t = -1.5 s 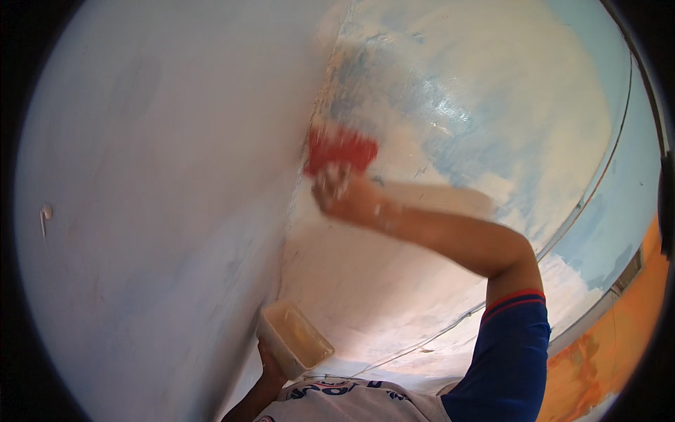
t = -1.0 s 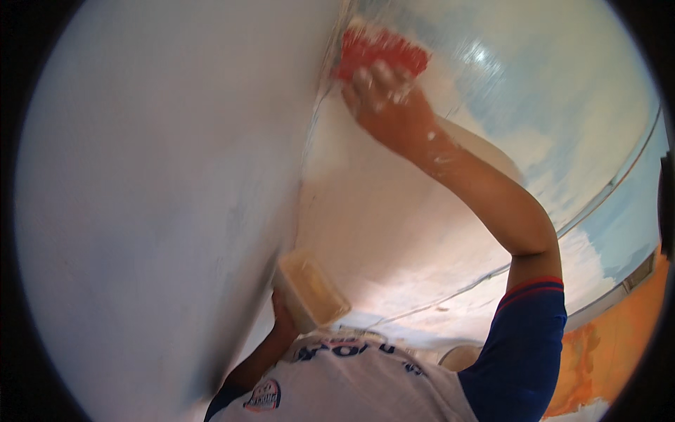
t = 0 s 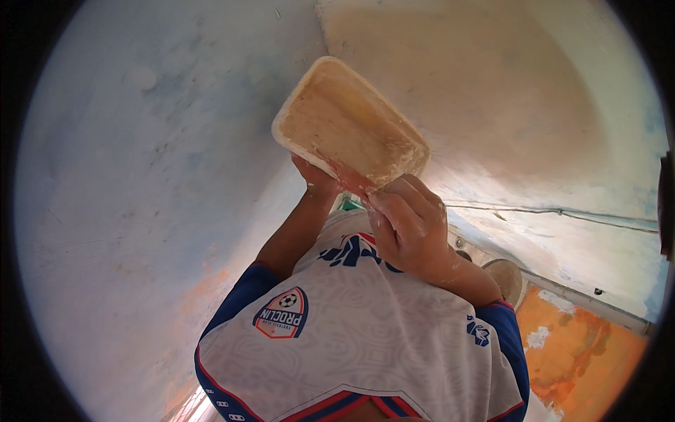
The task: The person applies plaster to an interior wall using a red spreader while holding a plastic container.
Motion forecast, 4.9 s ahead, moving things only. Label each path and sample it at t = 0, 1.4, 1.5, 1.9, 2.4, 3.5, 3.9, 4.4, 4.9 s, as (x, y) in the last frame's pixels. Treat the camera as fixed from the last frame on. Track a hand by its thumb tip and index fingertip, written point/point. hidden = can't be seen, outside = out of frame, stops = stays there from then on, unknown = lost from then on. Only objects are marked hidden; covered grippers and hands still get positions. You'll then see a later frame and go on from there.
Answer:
red plaster spreader: (353, 177) (438, 189) (434, 184) (435, 203) (403, 180) (428, 152) (580, 84) hidden hidden
rectangular plastic container: (351, 127) hidden hidden hidden hidden (371, 177) (387, 175) stops
right hand: (376, 202)/(377, 199) (455, 203)/(458, 202) (450, 201)/(452, 200) (458, 214)/(463, 207) (438, 184)/(440, 169) (460, 168)/(447, 132) (593, 132)/(604, 103) unknown

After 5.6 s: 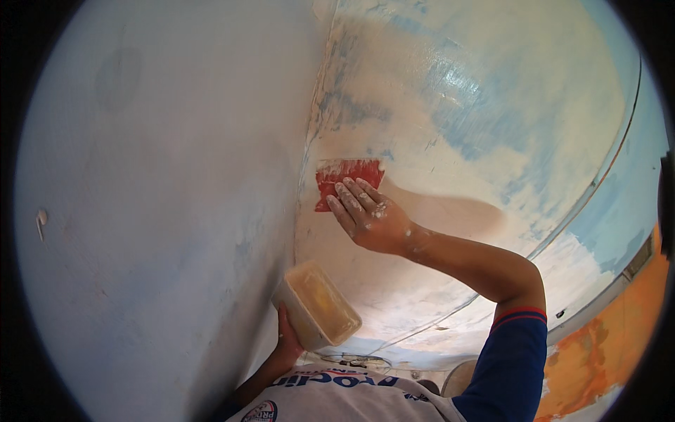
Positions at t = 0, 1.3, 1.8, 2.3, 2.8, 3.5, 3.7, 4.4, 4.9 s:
red plaster spreader: (347, 179) (396, 9) (392, 5) outside (387, 126) (336, 181) (342, 148) (368, 8) (307, 204)
right hand: (348, 207)/(338, 191) (378, 56)/(370, 27) (374, 51)/(362, 25) outside (388, 157)/(377, 142) (364, 180)/(338, 160) outside (393, 41)/(364, 4) (330, 207)/(321, 195)

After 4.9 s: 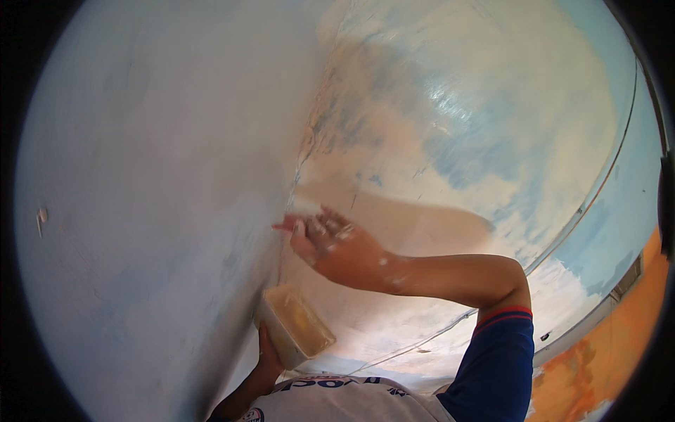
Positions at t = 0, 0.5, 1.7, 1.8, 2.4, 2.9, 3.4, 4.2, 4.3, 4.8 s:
red plaster spreader: (295, 224) (473, 26) (572, 43) (567, 39) (525, 10) (344, 126) outside (567, 43) (512, 88) (518, 116)
rectangular plastic container: (296, 325) (290, 325) hidden hidden (299, 334) (293, 335) (291, 332) (298, 327) (299, 329) (309, 332)
right hand: (317, 228)/(310, 216) (459, 62)/(460, 39) (559, 45)/(559, 29) (581, 46)/(582, 35) (516, 29)/(513, 3) (346, 143)/(333, 127) outside (556, 56)/(559, 44) (500, 120)/(505, 100) (602, 83)/(602, 66)

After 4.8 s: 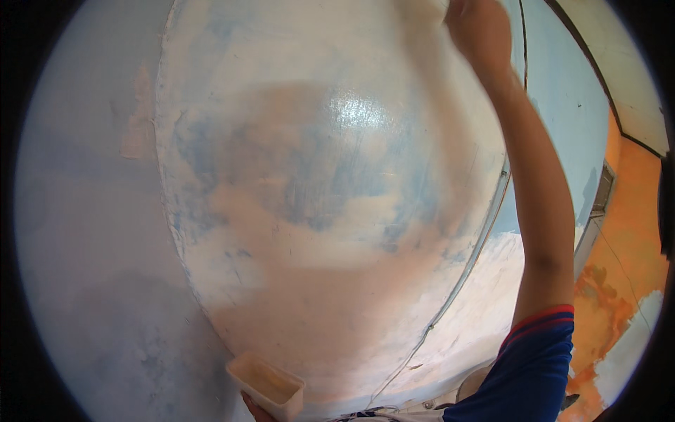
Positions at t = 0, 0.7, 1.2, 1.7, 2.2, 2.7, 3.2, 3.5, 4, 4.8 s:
red plaster spreader: (344, 120) (360, 169) (326, 273) (528, 29) (360, 246) (412, 78) (528, 60) (445, 168) (477, 134) (525, 78)
rectangular plastic container: (266, 385) (265, 381) (267, 392) (270, 386) (288, 380) (285, 381) (291, 381) (297, 386) (308, 388) (317, 385)
left hand: (243, 384)/(259, 367) (242, 383)/(258, 363) (243, 389)/(263, 378) (252, 381)/(270, 368) (270, 390)/(278, 373) (264, 382)/(280, 370) (273, 383)/(288, 370) (278, 387)/(296, 376) (293, 388)/(309, 379) (295, 389)/(309, 378)
right hand: (451, 14)/outside (399, 208)/(385, 187) (336, 304)/(333, 294) (517, 29)/(517, 24) (393, 260)/(376, 248) (413, 115)/(413, 100) (521, 63)/(521, 57) (448, 206)/(446, 189) (524, 81)/(523, 75) (523, 76)/(521, 69)

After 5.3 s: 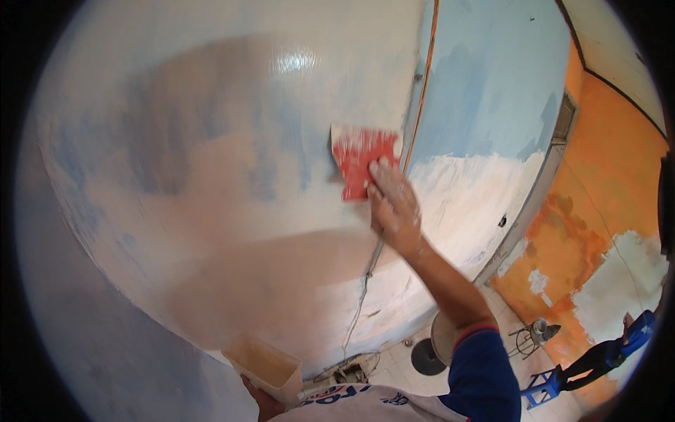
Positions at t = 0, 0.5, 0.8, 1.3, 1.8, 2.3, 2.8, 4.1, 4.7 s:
red plaster spreader: (364, 157) (356, 139) (302, 142) (346, 171) outside (287, 177) outside (357, 246) (312, 273)
rectangular plastic container: (264, 369) (261, 366) (246, 366) (242, 368) (234, 364) (241, 360) (233, 364) (243, 364) (242, 372)
left hand: (244, 369)/(260, 355) (236, 373)/(251, 357) (223, 373)/(240, 357) (218, 370)/(237, 356) (211, 368)/(230, 354) (215, 362)/(235, 349) (215, 364)/(234, 352) (223, 370)/(242, 357) (214, 369)/(234, 355)
right hand: (371, 191)/(372, 186) (368, 183)/(363, 168) (304, 181)/(302, 179) (355, 203)/(352, 194) outside (321, 205)/(313, 197) outside (370, 270)/(371, 256) (339, 286)/(342, 275)

